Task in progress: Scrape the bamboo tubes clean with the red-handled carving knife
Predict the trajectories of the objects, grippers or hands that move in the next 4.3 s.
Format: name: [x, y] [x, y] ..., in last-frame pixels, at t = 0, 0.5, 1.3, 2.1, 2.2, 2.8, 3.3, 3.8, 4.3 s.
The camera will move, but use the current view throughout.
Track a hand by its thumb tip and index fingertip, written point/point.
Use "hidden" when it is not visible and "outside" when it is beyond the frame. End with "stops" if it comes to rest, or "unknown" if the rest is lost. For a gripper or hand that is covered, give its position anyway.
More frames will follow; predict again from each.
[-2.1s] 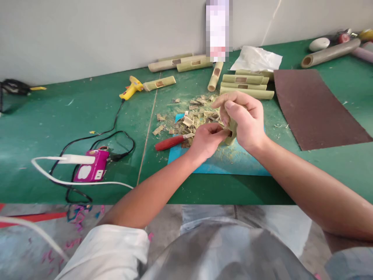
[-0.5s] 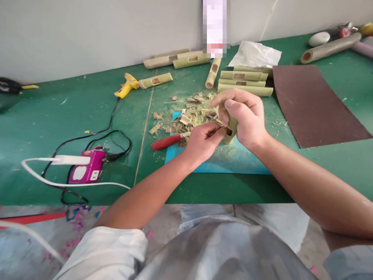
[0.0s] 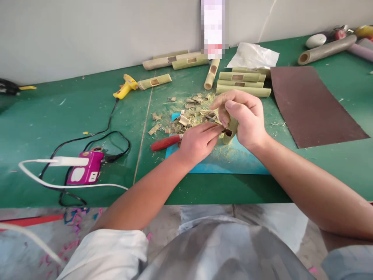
left hand: [218, 133]/[224, 131] [226, 139]/[228, 134] [225, 138]/[229, 136] [223, 136]/[227, 134] [226, 137]/[228, 136] [228, 139]/[229, 138] stops
right hand: [225, 101]/[215, 111] [226, 102]/[217, 110] [225, 105]/[215, 113] [228, 105]/[217, 113] [227, 106]/[217, 113] [225, 106]/[216, 117] [224, 110]/[215, 119] stops

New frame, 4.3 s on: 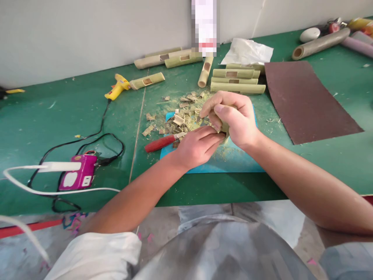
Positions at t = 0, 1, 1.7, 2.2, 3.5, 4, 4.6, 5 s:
green bamboo tube with a slot: [224, 128] [222, 125] [222, 128] [223, 123] [232, 123] [231, 124] [229, 122] [224, 124]
left hand: [220, 137]/[223, 137] [216, 137]/[223, 134] [216, 136]/[221, 139] [214, 133]/[219, 135] [216, 132]/[218, 130] [217, 132]/[215, 134] [215, 131]/[217, 130] [214, 132]/[218, 130]
right hand: [214, 106]/[204, 117] [218, 97]/[213, 112] [214, 98]/[208, 112] [219, 91]/[213, 104] [236, 92]/[228, 100] [236, 91]/[226, 102] [230, 90]/[218, 101] [220, 94]/[214, 102]

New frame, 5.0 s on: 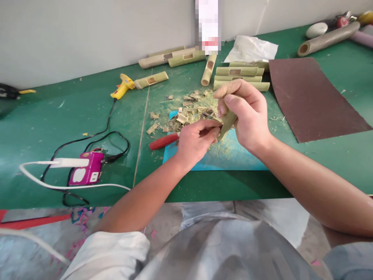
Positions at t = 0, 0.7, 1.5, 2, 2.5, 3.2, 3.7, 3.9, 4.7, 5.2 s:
green bamboo tube with a slot: [228, 121] [223, 125] [227, 121] [222, 130] [227, 122] [224, 127] [224, 125] [225, 124] [227, 123] [224, 131]
left hand: [218, 130]/[221, 129] [216, 132]/[219, 133] [218, 132]/[218, 131] [220, 132]/[217, 135] [219, 130]/[219, 129] [220, 131]/[219, 134] [219, 130]/[219, 131] [219, 129]/[219, 130] [217, 134]/[221, 132] [222, 133]/[223, 136]
right hand: [224, 92]/[218, 100] [217, 95]/[212, 103] [222, 98]/[214, 104] [218, 103]/[210, 109] [223, 97]/[216, 103] [219, 102]/[213, 108] [222, 101]/[215, 106] [223, 99]/[216, 105] [225, 96]/[219, 103] [223, 108]/[218, 114]

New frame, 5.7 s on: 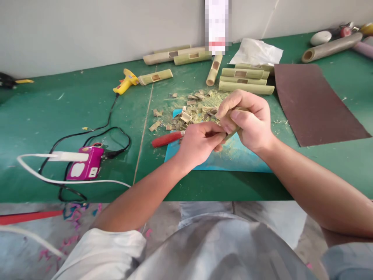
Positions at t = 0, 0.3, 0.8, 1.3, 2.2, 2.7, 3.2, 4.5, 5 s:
green bamboo tube with a slot: [231, 133] [234, 130] [243, 118] [244, 113] [218, 127] [220, 130] [220, 132] [225, 137] [225, 137]
dark red sandpaper sheet: [315, 103] [315, 103] [315, 103] [315, 103] [315, 103] [315, 103] [315, 103] [315, 103] [323, 95]
left hand: [226, 136]/[227, 139] [227, 134]/[227, 136] [221, 132]/[226, 125] [216, 128]/[219, 120] [199, 116]/[202, 110] [204, 121]/[205, 122] [207, 124]/[208, 128] [197, 117]/[202, 116] [197, 117]/[199, 120]
right hand: [230, 117]/[223, 118] [231, 114]/[225, 114] [253, 103]/[239, 98] [253, 86]/[247, 93] [234, 135]/[231, 126] [231, 143]/[231, 137] [232, 144]/[229, 138] [288, 96]/[310, 81] unknown

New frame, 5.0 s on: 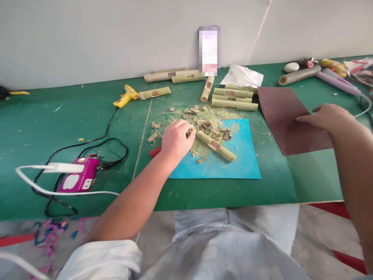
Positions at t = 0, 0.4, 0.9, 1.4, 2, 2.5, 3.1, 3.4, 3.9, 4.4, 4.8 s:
dark red sandpaper sheet: [293, 113] [297, 108] [302, 103] [319, 51] [269, 91] [228, 124] [223, 132] [223, 150] [228, 159] [246, 167] [249, 169]
left hand: [193, 130]/[194, 132] [194, 130]/[196, 132] [196, 131]/[198, 133] [195, 130]/[197, 132] [193, 123]/[179, 91] [188, 114]/[185, 97] [186, 116]/[185, 110] [190, 121]/[191, 119] [200, 128]/[197, 129] [201, 131]/[203, 127] [197, 127]/[196, 124]

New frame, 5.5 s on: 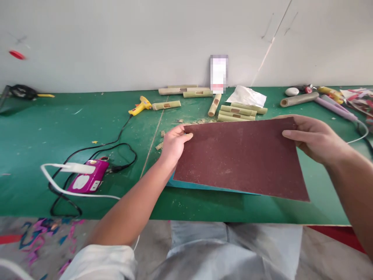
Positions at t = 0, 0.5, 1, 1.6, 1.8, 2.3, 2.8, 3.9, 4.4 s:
dark red sandpaper sheet: [240, 157] [240, 161] [240, 168] [244, 172] [242, 174] [248, 169] [247, 172] [245, 180] [245, 183]
left hand: [194, 134]/[193, 129] [190, 131]/[195, 134] [202, 144]/[203, 134] [210, 151]/[214, 135] [211, 151]/[213, 131] [215, 151]/[214, 136] [214, 149]/[214, 141] [211, 145]/[213, 133] [217, 151]/[217, 150]
right hand: [279, 135]/[273, 125] [280, 139]/[280, 134] [292, 146]/[284, 141] [228, 149]/[227, 145] [227, 153]/[234, 159] [231, 147]/[236, 153] [230, 150]/[237, 157] [228, 154]/[245, 157] [228, 160]/[237, 165]

